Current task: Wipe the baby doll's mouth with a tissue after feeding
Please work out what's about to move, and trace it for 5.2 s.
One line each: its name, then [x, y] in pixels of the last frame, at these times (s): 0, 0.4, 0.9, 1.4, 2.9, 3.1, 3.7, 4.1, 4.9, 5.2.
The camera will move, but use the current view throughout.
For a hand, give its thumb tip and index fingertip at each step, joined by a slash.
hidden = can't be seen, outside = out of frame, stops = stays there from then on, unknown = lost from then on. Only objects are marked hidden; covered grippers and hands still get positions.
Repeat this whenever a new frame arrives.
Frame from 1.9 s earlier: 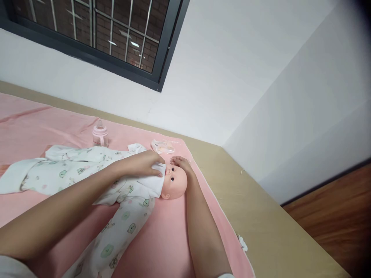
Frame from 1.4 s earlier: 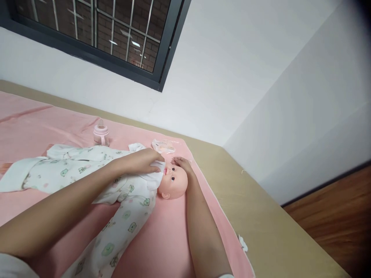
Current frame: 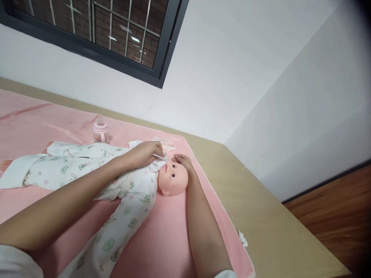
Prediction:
white tissue: [158, 163] [159, 165] [161, 167] [159, 165] [159, 171] [159, 171] [157, 165] [159, 165] stops
left hand: [155, 156]/[162, 162] [155, 159]/[164, 166] [156, 161]/[166, 168] [155, 158]/[166, 164] [160, 168]/[155, 168] [159, 168]/[154, 168] [158, 162]/[157, 164] [160, 160]/[164, 162] [163, 168]/[167, 174] [164, 166]/[167, 169]

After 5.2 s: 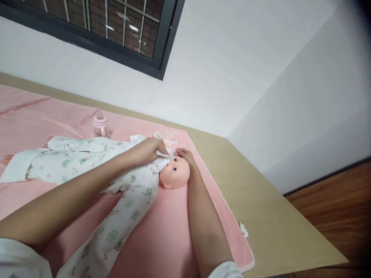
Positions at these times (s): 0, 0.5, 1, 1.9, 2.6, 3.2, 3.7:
white tissue: [163, 159] [159, 155] [161, 163] [160, 162] [160, 158] [161, 162] [160, 151]
left hand: [166, 159]/[168, 163] [159, 151]/[165, 152] [156, 160]/[164, 163] [162, 161]/[159, 162] [163, 155]/[167, 155] [157, 157]/[169, 160] [160, 148]/[166, 146]
right hand: [178, 151]/[177, 150] [178, 150]/[177, 150] [175, 150]/[178, 151] [176, 150]/[178, 151] [177, 150]/[177, 150] [177, 151]/[177, 150] [179, 136]/[178, 136]

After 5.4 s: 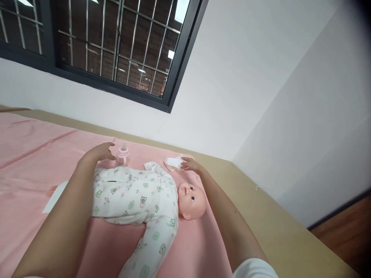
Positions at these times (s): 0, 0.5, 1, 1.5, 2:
pink baby bottle with handles: [122, 155] [123, 156] [124, 156] [141, 148] [176, 167]
clear bottle cap: hidden [200, 171] [199, 180] [201, 160] [199, 153]
right hand: [181, 164]/[180, 158] [197, 173]/[201, 166] [198, 181]/[207, 176] [196, 163]/[203, 156] [195, 162]/[202, 141]

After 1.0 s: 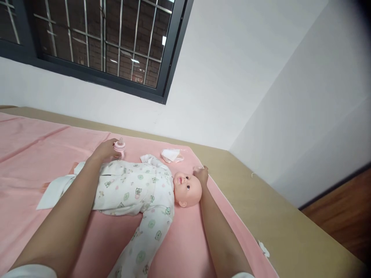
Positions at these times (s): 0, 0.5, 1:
pink baby bottle with handles: [119, 150] [134, 140] [169, 157]
clear bottle cap: [197, 170] [197, 150] [191, 141]
left hand: [118, 154]/[120, 144] [138, 144]/[136, 131] [171, 164]/[174, 141]
right hand: [195, 170]/[204, 165] [192, 153]/[199, 146] [187, 150]/[195, 128]

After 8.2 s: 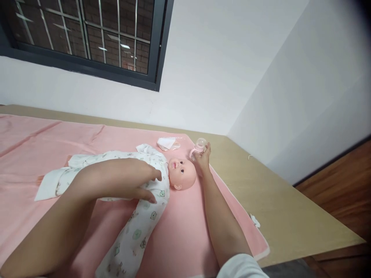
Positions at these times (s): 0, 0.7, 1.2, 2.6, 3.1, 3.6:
pink baby bottle with handles: [197, 151] [180, 130] [154, 143] [113, 135] [108, 139] [108, 140]
clear bottle cap: [201, 144] [193, 115] [160, 123] [194, 157] [195, 157] hidden
right hand: [194, 153]/[209, 143] [180, 133]/[203, 109] [152, 147]/[172, 115] [191, 158]/[200, 153] [190, 156]/[203, 152] [192, 154]/[203, 152]

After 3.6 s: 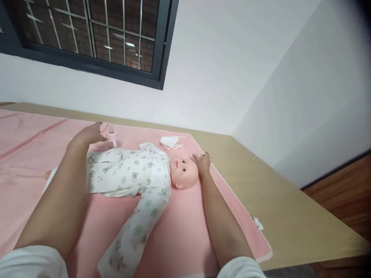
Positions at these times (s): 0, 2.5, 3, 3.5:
left hand: [112, 139]/[107, 125] [166, 132]/[167, 133] [108, 129]/[107, 128] [116, 144]/[115, 136]

